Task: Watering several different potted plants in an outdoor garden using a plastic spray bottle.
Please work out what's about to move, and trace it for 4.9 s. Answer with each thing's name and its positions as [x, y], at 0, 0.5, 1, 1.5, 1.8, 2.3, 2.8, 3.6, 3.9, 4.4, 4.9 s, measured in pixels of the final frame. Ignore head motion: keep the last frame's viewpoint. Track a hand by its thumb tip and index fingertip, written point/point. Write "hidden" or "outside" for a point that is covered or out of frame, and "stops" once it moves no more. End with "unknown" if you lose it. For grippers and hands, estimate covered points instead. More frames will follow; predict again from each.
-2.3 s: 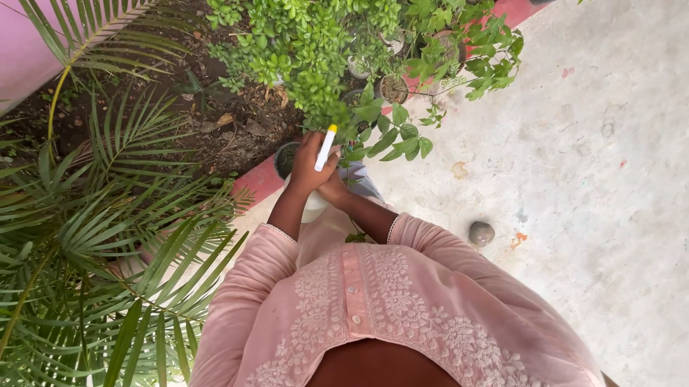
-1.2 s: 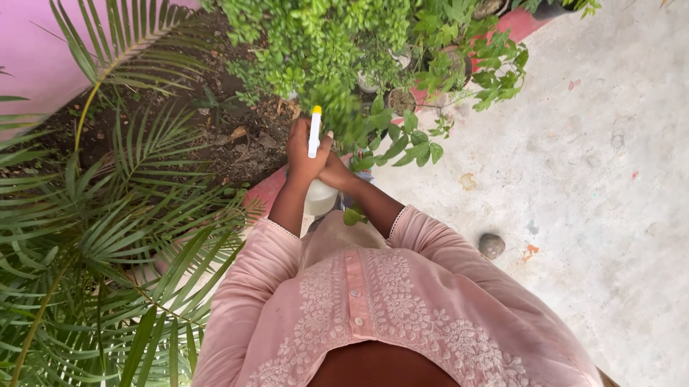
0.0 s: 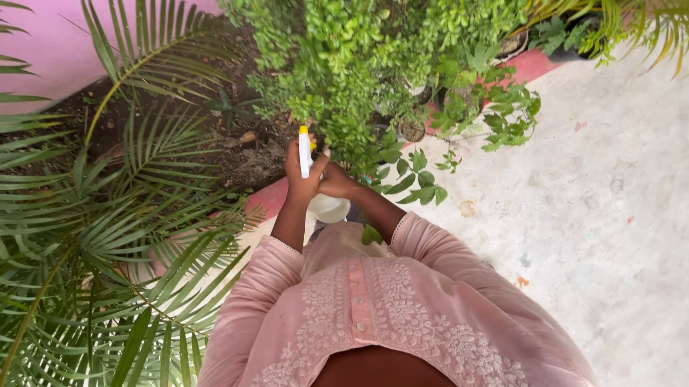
white spray bottle with yellow nozzle: [319, 181] [322, 179] [322, 178] [327, 178] [332, 178] [357, 177] [456, 185] [449, 165] [430, 164] [423, 162] [420, 157]
left hand: [326, 152]/[312, 144] [331, 151]/[318, 144] [333, 149]/[322, 141] [345, 148]/[329, 140] [354, 148]/[337, 139] [332, 167]/[312, 130] [395, 181]/[382, 138] [425, 173]/[437, 170] [406, 162]/[420, 150] [401, 154]/[414, 147] [401, 153]/[416, 148]
right hand: [308, 191]/[305, 173] [306, 186]/[304, 171] [306, 183]/[303, 165] [311, 180]/[309, 164] [318, 179]/[319, 164] [340, 195]/[341, 178] [438, 217]/[443, 198] [437, 162]/[442, 121] [418, 162]/[415, 126] [404, 155]/[404, 127] [403, 145]/[406, 130]

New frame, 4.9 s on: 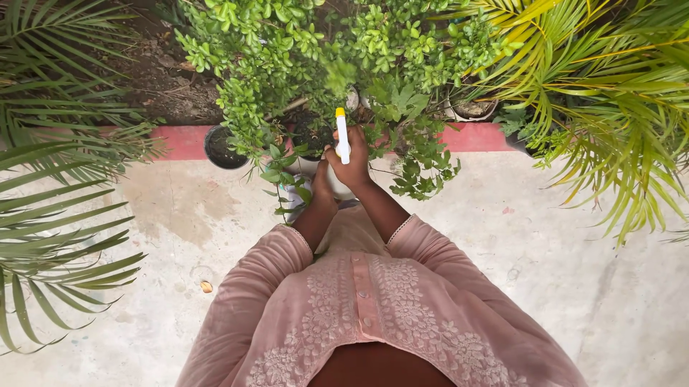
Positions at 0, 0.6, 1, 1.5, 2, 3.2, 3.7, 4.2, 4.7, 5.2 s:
white spray bottle with yellow nozzle: [340, 167] [338, 165] [341, 163] [347, 158] [350, 154] [367, 158] [368, 157] [368, 159] [368, 159] [361, 161]
left hand: [325, 155]/[340, 157] [323, 157]/[337, 158] [321, 159]/[333, 162] [332, 148]/[332, 149] [335, 147]/[332, 146] [350, 147]/[342, 145] [355, 148]/[340, 146] [357, 151]/[340, 146] [352, 153]/[342, 153] [342, 156]/[337, 159]
right hand: [329, 147]/[337, 135] [329, 144]/[335, 133] [329, 141]/[336, 131] [339, 132]/[351, 107] [348, 123]/[358, 110] [374, 128]/[391, 113] [379, 131]/[397, 115] [383, 135]/[403, 117] [371, 138]/[384, 121] [357, 138]/[371, 113]

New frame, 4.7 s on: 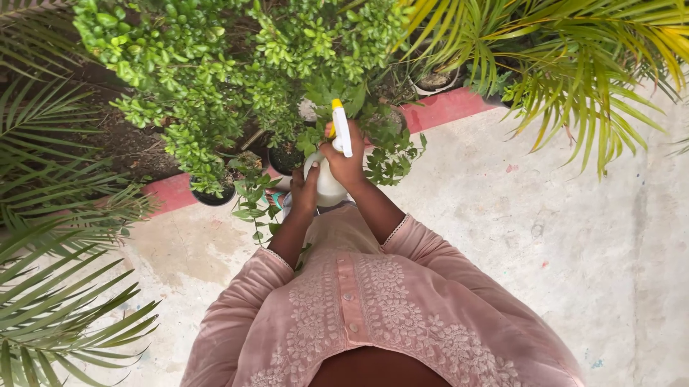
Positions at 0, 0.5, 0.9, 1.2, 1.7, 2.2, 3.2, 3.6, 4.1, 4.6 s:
white spray bottle with yellow nozzle: [331, 166] [323, 169] [322, 173] [321, 175] [327, 166] [333, 169] [334, 169] [329, 166] [340, 155] [347, 151]
left hand: [315, 164]/[310, 166] [308, 170]/[307, 173] [305, 172]/[306, 173] [304, 175]/[304, 175] [307, 162]/[309, 167] [316, 170]/[315, 172] [313, 168]/[312, 173] [312, 162]/[311, 170] [321, 149]/[315, 154] [326, 148]/[323, 154]
right hand: [323, 145]/[329, 126] [305, 151]/[308, 123] [303, 155]/[303, 130] [299, 158]/[297, 140] [316, 145]/[321, 123] [325, 151]/[332, 126] [325, 151]/[328, 132] [325, 144]/[330, 122] [343, 134]/[358, 104] [347, 130]/[357, 109]

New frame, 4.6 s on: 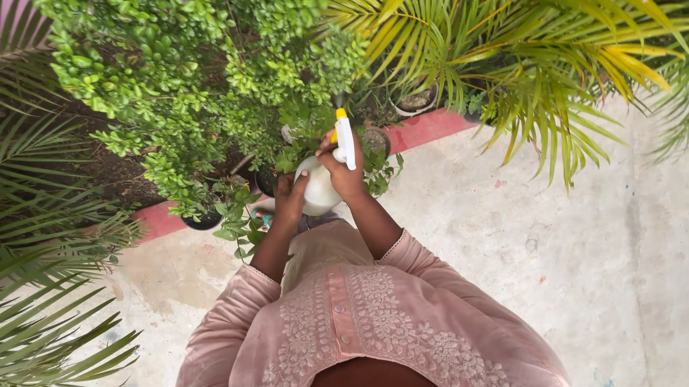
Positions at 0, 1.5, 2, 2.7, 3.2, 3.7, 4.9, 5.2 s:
white spray bottle with yellow nozzle: [323, 175] [310, 185] [307, 183] [302, 185] [300, 185] [296, 183] [312, 184] [316, 189]
left hand: [304, 173]/[303, 179] [293, 190]/[295, 193] [291, 187]/[292, 190] [286, 189]/[288, 192] [286, 190]/[289, 193] [282, 188]/[286, 193] [293, 187]/[291, 192] [298, 190]/[297, 195]
right hand: [320, 156]/[328, 135] [296, 162]/[298, 136] [293, 160]/[294, 143] [278, 166]/[279, 142] [276, 166]/[273, 149] [267, 165]/[267, 152] [294, 154]/[301, 143] [299, 159]/[303, 141]

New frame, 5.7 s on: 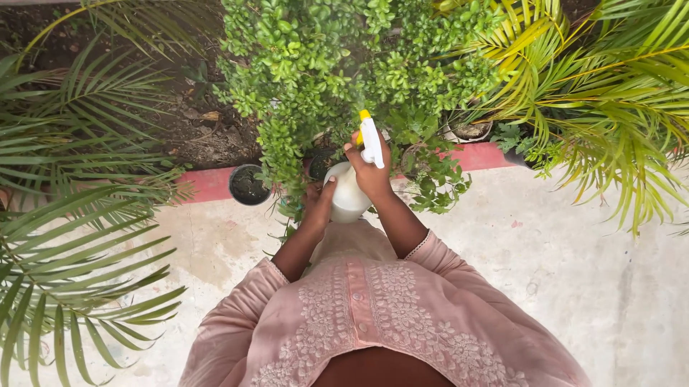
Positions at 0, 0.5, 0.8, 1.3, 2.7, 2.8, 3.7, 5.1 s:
white spray bottle with yellow nozzle: [351, 181] [357, 178] [362, 181] [369, 179] [316, 209] [317, 208] [317, 209] [313, 202]
left hand: [334, 179]/[325, 183] [334, 173]/[333, 175] [338, 177]/[337, 176] [350, 179]/[339, 173] [301, 202]/[309, 205] [302, 202]/[308, 205] [301, 203]/[305, 207] [284, 134]/[283, 127]
right hand: [347, 148]/[356, 136] [349, 163]/[354, 135] [351, 167]/[354, 139] [366, 170]/[367, 140] [303, 188]/[307, 175] [307, 185]/[310, 171] [305, 185]/[307, 171] [302, 189]/[299, 171]

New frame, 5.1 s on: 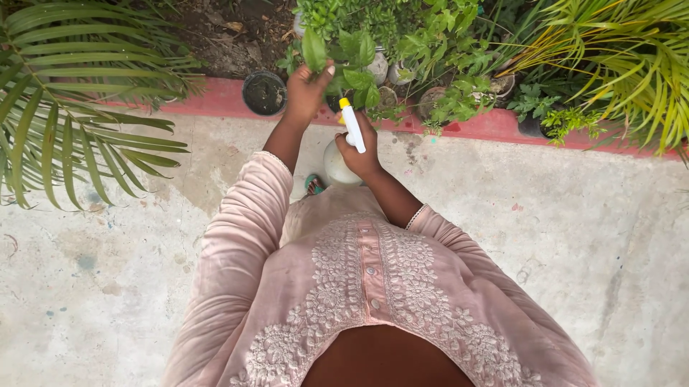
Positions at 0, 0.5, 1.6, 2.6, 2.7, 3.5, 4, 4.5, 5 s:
white spray bottle with yellow nozzle: [347, 153] [349, 152] [368, 154] [388, 166] [390, 165] [391, 155] [391, 151] [388, 149] [386, 154]
left hand: [332, 70]/[332, 62] [327, 65]/[331, 58] [357, 90]/[338, 87] [342, 81]/[335, 59] [342, 83]/[335, 59] [341, 83]/[335, 62] [329, 80]/[318, 73] [319, 86]/[319, 77] [315, 91]/[317, 81]
right hand: [339, 135]/[341, 114] [337, 135]/[338, 123] [358, 133]/[360, 118] [372, 148]/[371, 131] [374, 149]/[370, 133] [372, 139]/[370, 126] [372, 134]/[371, 118] [369, 135]/[365, 122] [367, 141]/[362, 125]

